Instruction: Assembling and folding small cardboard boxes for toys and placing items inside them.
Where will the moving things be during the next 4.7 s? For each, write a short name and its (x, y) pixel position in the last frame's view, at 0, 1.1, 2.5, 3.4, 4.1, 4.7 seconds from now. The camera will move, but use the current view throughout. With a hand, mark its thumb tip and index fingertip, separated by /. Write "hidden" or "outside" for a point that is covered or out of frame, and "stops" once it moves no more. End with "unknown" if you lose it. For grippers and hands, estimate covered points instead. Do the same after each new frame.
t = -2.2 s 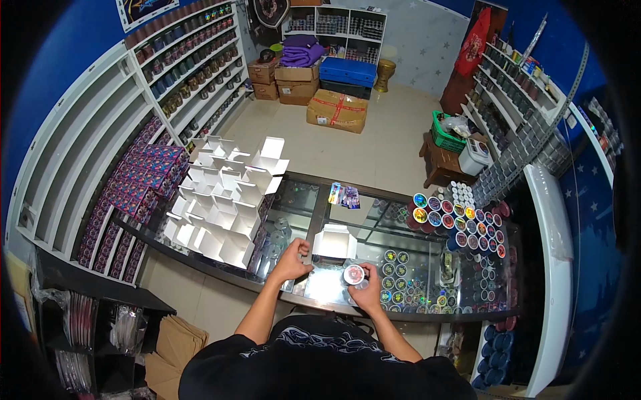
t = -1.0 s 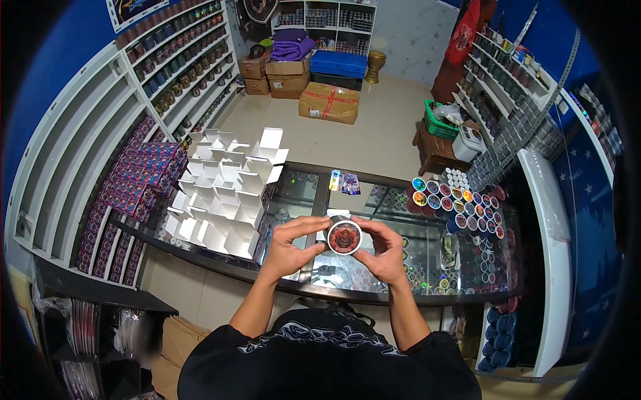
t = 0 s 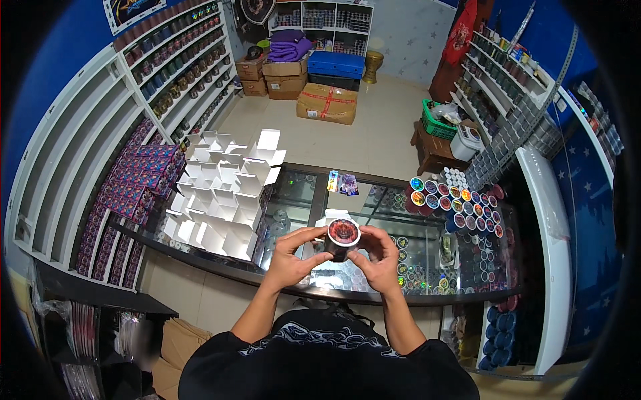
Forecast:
left hand: (329, 258)/(327, 228) (326, 261)/(323, 219) (330, 254)/(326, 217) (330, 253)/(325, 214) (336, 253)/(330, 216) (334, 249)/(330, 214)

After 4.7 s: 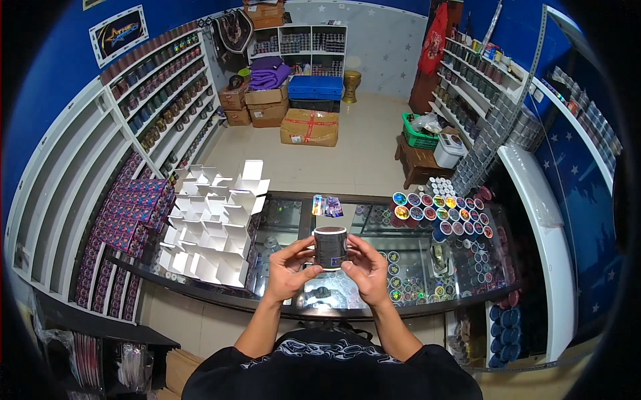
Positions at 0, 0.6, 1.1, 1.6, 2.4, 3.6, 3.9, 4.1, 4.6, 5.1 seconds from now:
black thread spool with red label: (330, 249) (330, 249) (330, 250) (333, 257) (333, 259) (332, 256) (335, 254) (348, 245) (337, 245) (333, 249)
left hand: (320, 270)/(314, 237) (318, 270)/(314, 236) (318, 270)/(312, 238) (313, 269)/(316, 244) (314, 261)/(315, 251) (316, 269)/(316, 254) (318, 268)/(318, 249) (303, 256)/(306, 239) (303, 252)/(313, 234) (310, 262)/(312, 256)
right hand: (340, 267)/(347, 237) (343, 266)/(346, 235) (342, 269)/(346, 237) (352, 269)/(351, 242) (349, 260)/(347, 250) (340, 274)/(351, 248) (334, 275)/(340, 239) (349, 260)/(356, 225) (337, 258)/(341, 233) (331, 260)/(335, 238)

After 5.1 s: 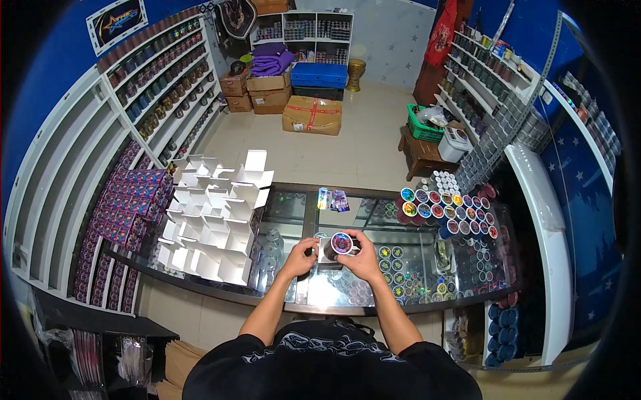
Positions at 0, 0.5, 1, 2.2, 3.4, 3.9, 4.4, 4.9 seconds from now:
black thread spool with red label: (340, 246) (334, 249) stops
left hand: (314, 258)/(316, 252) (326, 269)/(318, 252) stops
right hand: (337, 257)/(342, 235) (332, 261)/(337, 238) (328, 268)/(337, 246) (337, 267)/(332, 246) (344, 259)/(328, 246) (360, 243)/(356, 236) (349, 250)/(348, 245) (341, 270)/(346, 250)

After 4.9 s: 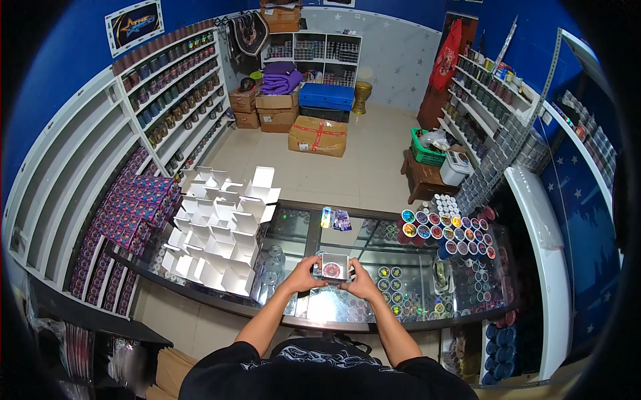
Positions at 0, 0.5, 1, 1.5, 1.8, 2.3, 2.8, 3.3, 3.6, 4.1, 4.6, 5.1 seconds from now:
left hand: (326, 284)/(320, 268) (326, 285)/(319, 269) (322, 287)/(318, 271) (322, 290)/(320, 272) (321, 282)/(321, 266) (321, 288)/(320, 269) (323, 287)/(320, 268) (322, 287)/(319, 271) (312, 277)/(311, 270) (317, 274)/(317, 267) (321, 266)/(316, 269) (323, 267)/(318, 269)
right hand: (340, 286)/(346, 268) (342, 285)/(346, 270) (343, 287)/(346, 272) (342, 287)/(346, 275) (346, 280)/(352, 269) (340, 286)/(347, 273) (338, 289)/(345, 273) (339, 290)/(345, 274) (351, 281)/(353, 274) (346, 275)/(347, 269) (343, 267)/(347, 272) (343, 269)/(347, 274)

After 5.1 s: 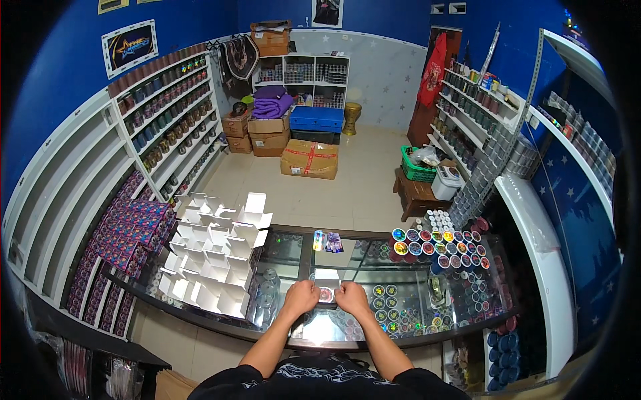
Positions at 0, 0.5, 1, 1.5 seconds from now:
left hand: (317, 288)/(313, 291) (319, 288)/(310, 293) (317, 295)/(312, 300) (303, 291)/(305, 282)

